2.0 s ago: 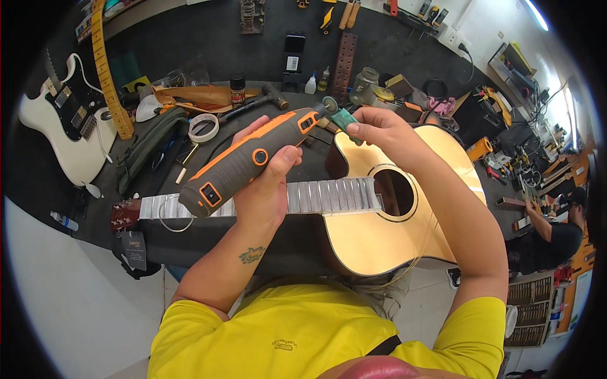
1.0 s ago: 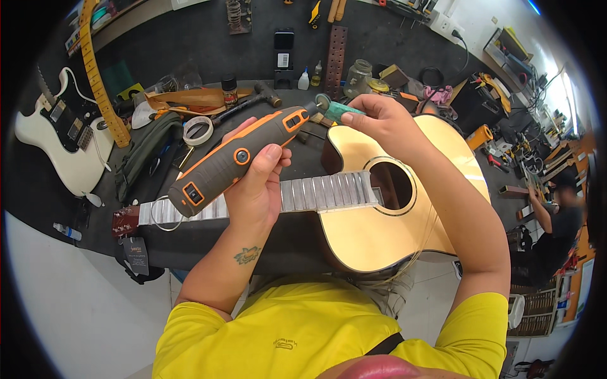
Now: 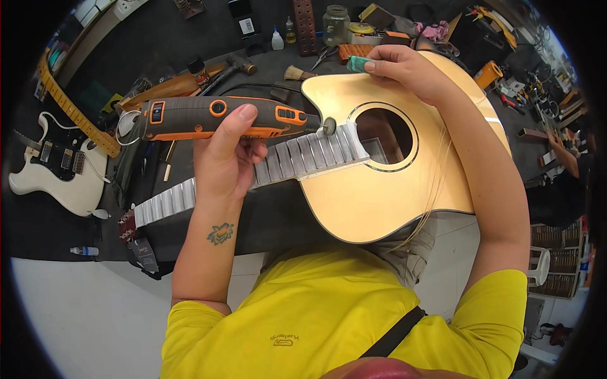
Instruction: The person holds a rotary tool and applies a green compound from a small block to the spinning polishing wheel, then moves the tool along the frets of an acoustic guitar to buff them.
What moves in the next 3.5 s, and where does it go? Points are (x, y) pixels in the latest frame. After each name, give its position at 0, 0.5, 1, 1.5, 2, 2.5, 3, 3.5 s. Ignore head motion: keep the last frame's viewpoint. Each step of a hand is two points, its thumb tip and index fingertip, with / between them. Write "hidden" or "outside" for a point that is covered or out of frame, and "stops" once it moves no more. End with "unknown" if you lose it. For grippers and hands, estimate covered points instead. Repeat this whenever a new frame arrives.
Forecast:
left hand: (247, 107)/(249, 107) (250, 108)/(253, 108) (248, 113)/(250, 111) (249, 120)/(256, 115) (251, 126)/(262, 114) (252, 126)/(261, 115) (231, 108)/(234, 107) (231, 109)/(234, 111)

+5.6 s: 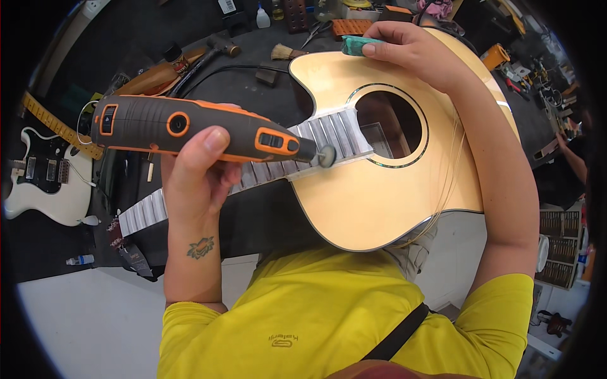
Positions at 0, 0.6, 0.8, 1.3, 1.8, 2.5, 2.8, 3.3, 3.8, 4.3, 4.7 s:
gray and orange rotary tool: (199, 129) (181, 124) (181, 121) (180, 125) (182, 121) (184, 127) (188, 134) (182, 124) (174, 128) (173, 126) (171, 133)
left hand: (209, 125)/(232, 108) (185, 112)/(192, 103) (184, 106)/(191, 100) (181, 113)/(192, 104) (181, 108)/(193, 103) (191, 119)/(204, 113) (193, 130)/(220, 112) (182, 113)/(200, 106) (177, 115)/(184, 113) (174, 115)/(183, 112) (168, 125)/(193, 114)

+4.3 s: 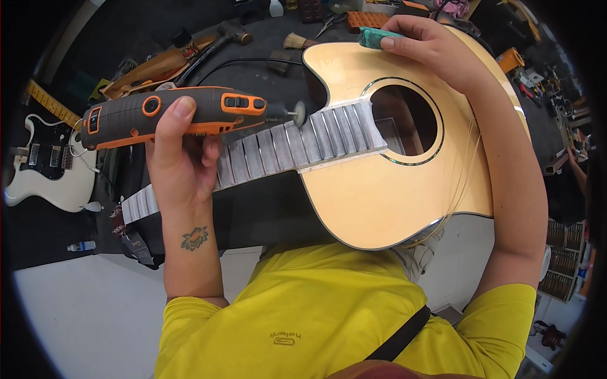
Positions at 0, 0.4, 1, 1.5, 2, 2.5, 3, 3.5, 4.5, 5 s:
gray and orange rotary tool: (179, 113) (177, 119) (184, 128) (181, 123) (183, 128) (165, 116) (152, 156) (156, 155) (150, 121) (165, 118)
green polishing compound block: (375, 39) (375, 38) (376, 38) (376, 38) (376, 38) (376, 34) (277, 33) (273, 36) (397, 156) (399, 158)
left hand: (181, 100)/(191, 98) (174, 111)/(201, 101) (189, 124)/(213, 107) (185, 127)/(213, 107) (184, 123)/(214, 104) (153, 107)/(170, 87) (184, 130)/(151, 101) (182, 121)/(156, 94) (153, 106)/(169, 101) (169, 104)/(185, 103)
right hand: (383, 45)/(383, 42) (383, 44)/(383, 42) (385, 42)/(384, 41) (384, 45)/(383, 43) (385, 42)/(384, 41) (387, 41)/(387, 41) (284, 41)/(286, 42) (276, 39)/(285, 37) (397, 180)/(401, 149) (399, 185)/(402, 150)

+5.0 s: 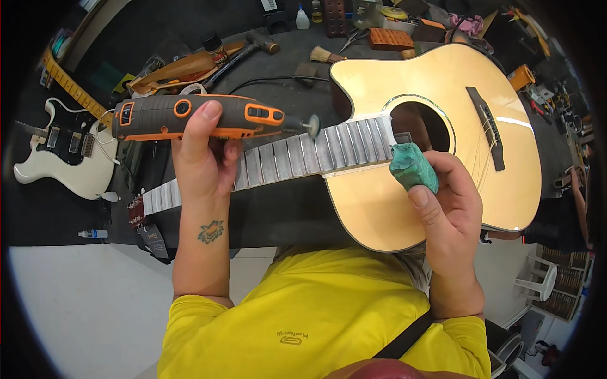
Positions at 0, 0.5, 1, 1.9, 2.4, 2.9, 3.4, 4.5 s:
gray and orange rotary tool: (202, 116) (205, 119) (208, 120) (210, 121) (205, 111) (194, 123) (194, 121) (195, 127)
left hand: (208, 103)/(221, 104) (204, 106)/(223, 103) (211, 112)/(236, 109) (221, 118)/(241, 115) (214, 95)/(225, 94) (199, 109)/(205, 110) (201, 110)/(207, 111) (196, 119)/(222, 111)

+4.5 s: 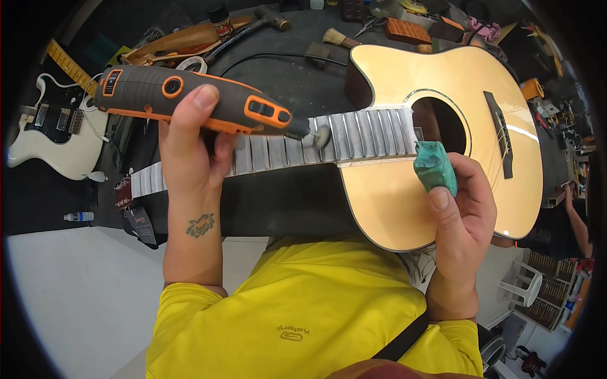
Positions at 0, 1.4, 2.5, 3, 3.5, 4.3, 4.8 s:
gray and orange rotary tool: (195, 99) (170, 132) (166, 129) (179, 102) (182, 102) (186, 112) (184, 107)
green polishing compound block: (434, 168) (384, 108) (385, 113) (407, 136) stops
left hand: (198, 89)/(228, 83) (171, 139)/(180, 78) (157, 134)/(182, 84) (183, 89)/(198, 89) (183, 91)/(205, 89) (188, 107)/(218, 97) (183, 107)/(213, 95)
right hand: (433, 193)/(437, 160) (383, 126)/(388, 116) (384, 129)/(388, 116) (405, 155)/(412, 137) stops

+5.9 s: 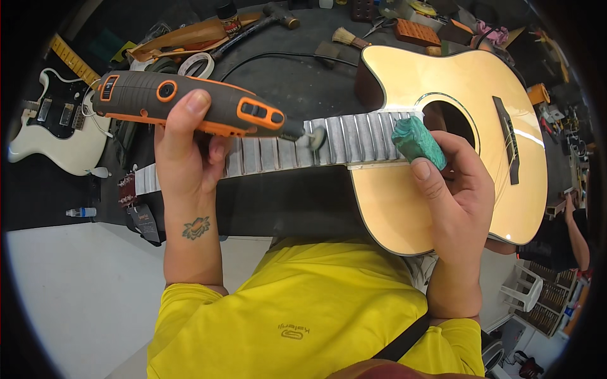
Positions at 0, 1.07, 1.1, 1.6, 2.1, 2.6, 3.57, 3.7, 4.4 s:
gray and orange rotary tool: (192, 102) (179, 104) (177, 101) (178, 103) (180, 115) (180, 113) (165, 108) stops
left hand: (191, 92)/(220, 88) (175, 88)/(204, 90) (176, 89)/(206, 92) (171, 95)/(201, 90) (174, 106)/(206, 104) (178, 108)/(213, 105) (162, 96)/(183, 96) stops

